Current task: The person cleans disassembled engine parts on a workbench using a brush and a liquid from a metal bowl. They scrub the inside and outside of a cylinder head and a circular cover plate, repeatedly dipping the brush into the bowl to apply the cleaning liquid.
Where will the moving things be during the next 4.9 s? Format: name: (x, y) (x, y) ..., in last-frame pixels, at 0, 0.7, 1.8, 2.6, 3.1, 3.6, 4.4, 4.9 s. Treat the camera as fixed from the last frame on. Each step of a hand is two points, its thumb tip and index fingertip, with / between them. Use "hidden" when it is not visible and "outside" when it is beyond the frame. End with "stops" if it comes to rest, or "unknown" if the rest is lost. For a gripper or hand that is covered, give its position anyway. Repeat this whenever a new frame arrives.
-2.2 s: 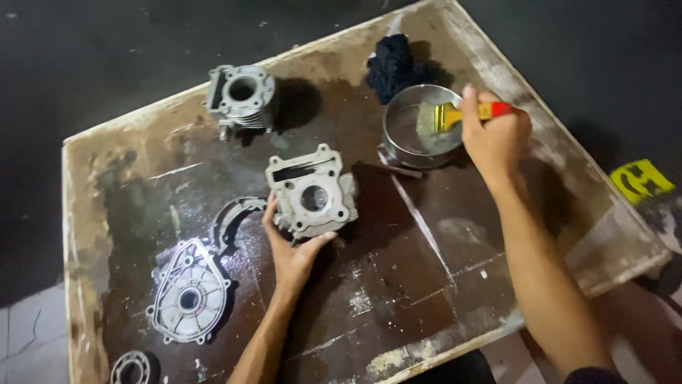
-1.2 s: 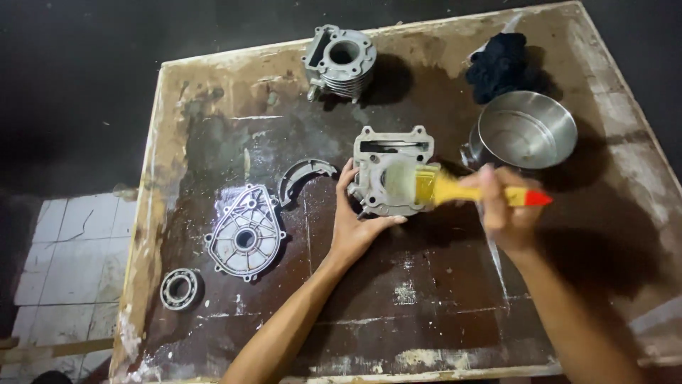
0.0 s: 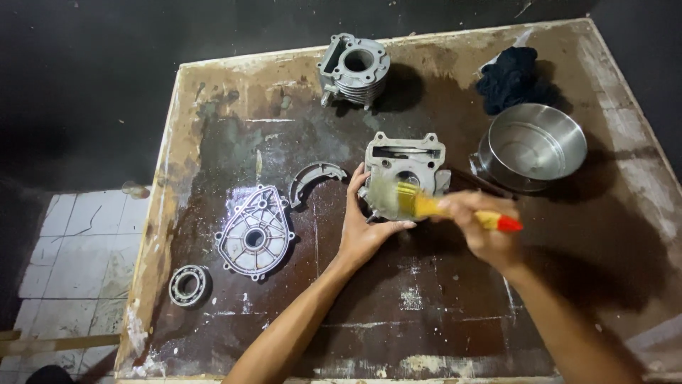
yellow paintbrush with red tip: (437, 207) (442, 203) (465, 127) (458, 133) (490, 136) (495, 170) (482, 198) (494, 177)
right hand: (465, 196)/(455, 195) (461, 197)/(448, 201) (496, 103)/(472, 124) (488, 108)/(469, 127) (528, 108)/(508, 127) (524, 156)/(502, 168) (514, 174)/(497, 183) (527, 172)/(503, 179)

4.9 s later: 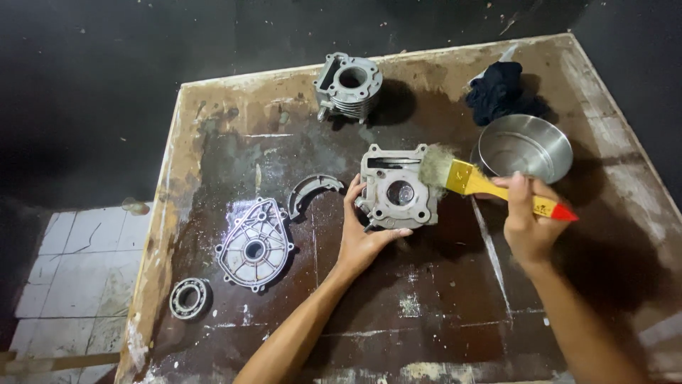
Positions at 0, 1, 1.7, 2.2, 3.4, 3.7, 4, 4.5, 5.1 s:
yellow paintbrush with red tip: (488, 186) (479, 194) (454, 209) (443, 206) (496, 191) (490, 200) (480, 198) (480, 203) (487, 198)
right hand: (518, 180)/(497, 187) (518, 180)/(499, 189) (489, 197)/(477, 202) (465, 192)/(448, 196) (538, 173)/(514, 183) (534, 181)/(511, 194) (525, 180)/(505, 188) (506, 184)/(487, 197) (525, 182)/(503, 193)

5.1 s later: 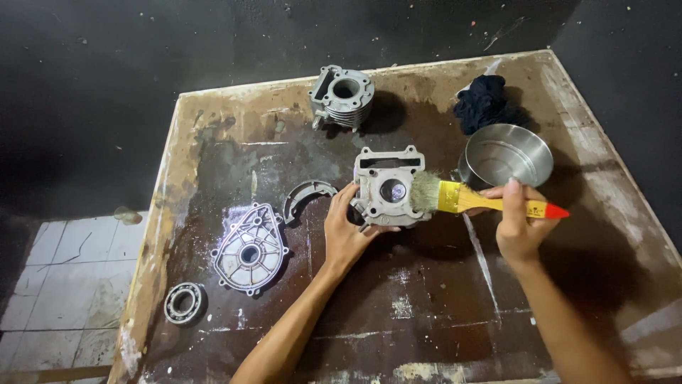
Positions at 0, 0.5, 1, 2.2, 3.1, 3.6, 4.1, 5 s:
yellow paintbrush with red tip: (477, 201) (481, 191) (482, 189) (548, 158) (449, 194) (414, 223) (438, 217) (456, 206)
grey metal cylinder head: (392, 190) (406, 199) (399, 199) (381, 188) (378, 184) (377, 185) stops
left hand: (392, 227)/(358, 185) (388, 208)/(362, 184) (386, 217)/(347, 189) (359, 191)/(348, 177) (358, 194)/(353, 178) (355, 191)/(349, 176) stops
right hand: (513, 185)/(492, 196) (517, 179)/(494, 189) (518, 174)/(496, 185) (575, 142)/(565, 152) (473, 198)/(462, 201) (423, 238)/(418, 233) (464, 215)/(457, 216) (481, 206)/(465, 210)

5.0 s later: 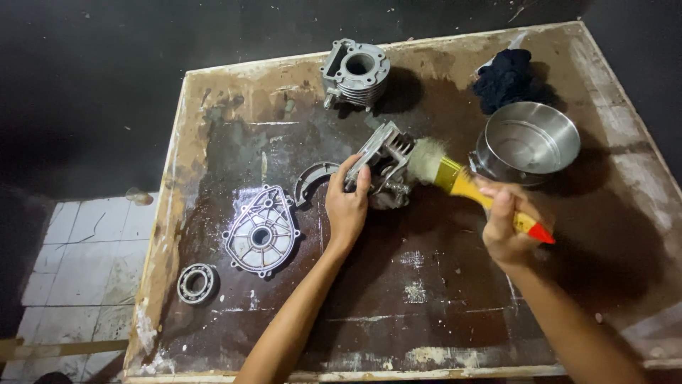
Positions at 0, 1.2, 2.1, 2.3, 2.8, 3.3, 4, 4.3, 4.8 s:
yellow paintbrush with red tip: (472, 190) (463, 187) (473, 186) (474, 182) (461, 197) (488, 209) (444, 185) (367, 137) (330, 129)
grey metal cylinder head: (384, 165) (381, 164) (387, 168) (387, 170) (386, 169) (390, 179) (357, 155) (281, 110) (252, 112)
left hand: (366, 170)/(359, 157) (385, 183)/(354, 160) (393, 197)/(359, 164) (387, 188)/(361, 162) (372, 178)/(360, 162) (377, 202)/(370, 175) (359, 178)/(340, 143) (292, 138)/(265, 96) (261, 142)/(242, 122)
right hand: (499, 190)/(482, 194) (495, 185)/(487, 189) (507, 186)/(495, 185) (498, 185)/(487, 184) (479, 204)/(465, 202) (475, 151)/(468, 174) (403, 141)/(391, 151) (330, 98)/(325, 118) (296, 101)/(290, 112)

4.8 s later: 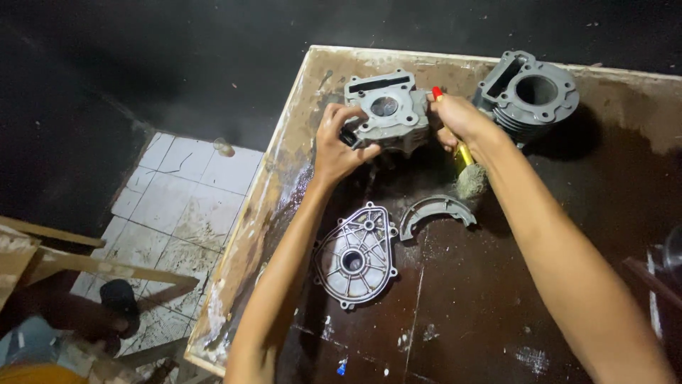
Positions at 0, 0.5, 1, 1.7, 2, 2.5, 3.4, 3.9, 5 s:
yellow paintbrush with red tip: (460, 149) (454, 155) (446, 157) (517, 225) (636, 310) outside outside (667, 281) (635, 286)
grey metal cylinder head: (386, 113) (383, 119) (380, 128) (385, 133) stops
ribbed metal cover plate: (355, 257) (355, 257) (355, 257) (359, 256) (355, 271) (552, 314) (581, 264) (578, 275) (578, 277)
left hand: (375, 144)/(362, 116) (383, 167)/(363, 126) (362, 163)/(363, 127) (378, 268)/(340, 190) (369, 257)/(348, 222) (515, 266)/(500, 242) (515, 220)/(554, 230) (514, 221)/(556, 240) (509, 216)/(563, 242)
right hand: (430, 104)/(418, 115) (434, 113)/(419, 109) (427, 116)/(416, 94) (484, 163)/(471, 148) (615, 239)/(578, 215) outside outside outside/(670, 286) (654, 289)/(642, 295)

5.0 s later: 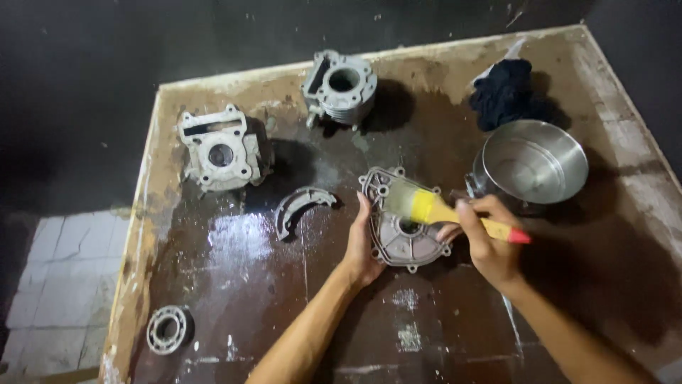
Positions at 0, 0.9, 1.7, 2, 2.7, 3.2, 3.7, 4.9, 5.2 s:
yellow paintbrush with red tip: (448, 214) (453, 205) (445, 217) (439, 218) (444, 222) (448, 218) (443, 230) (456, 211) (452, 217)
ribbed metal cover plate: (405, 221) (414, 229) (410, 225) (396, 214) (403, 216) (415, 232) (414, 224) (408, 220) (408, 222)
left hand: (358, 192)/(408, 199) (366, 197)/(408, 204) (361, 197)/(404, 203) (346, 194)/(393, 194) (348, 197)/(396, 198) (365, 201)/(411, 209) (368, 201)/(411, 209) (352, 196)/(397, 197) (354, 199)/(397, 198)
right hand: (456, 212)/(455, 219) (459, 211)/(460, 217) (455, 219)/(456, 226) (450, 223)/(452, 226) (451, 216)/(454, 223) (462, 217)/(471, 224) (458, 224)/(462, 232) stops

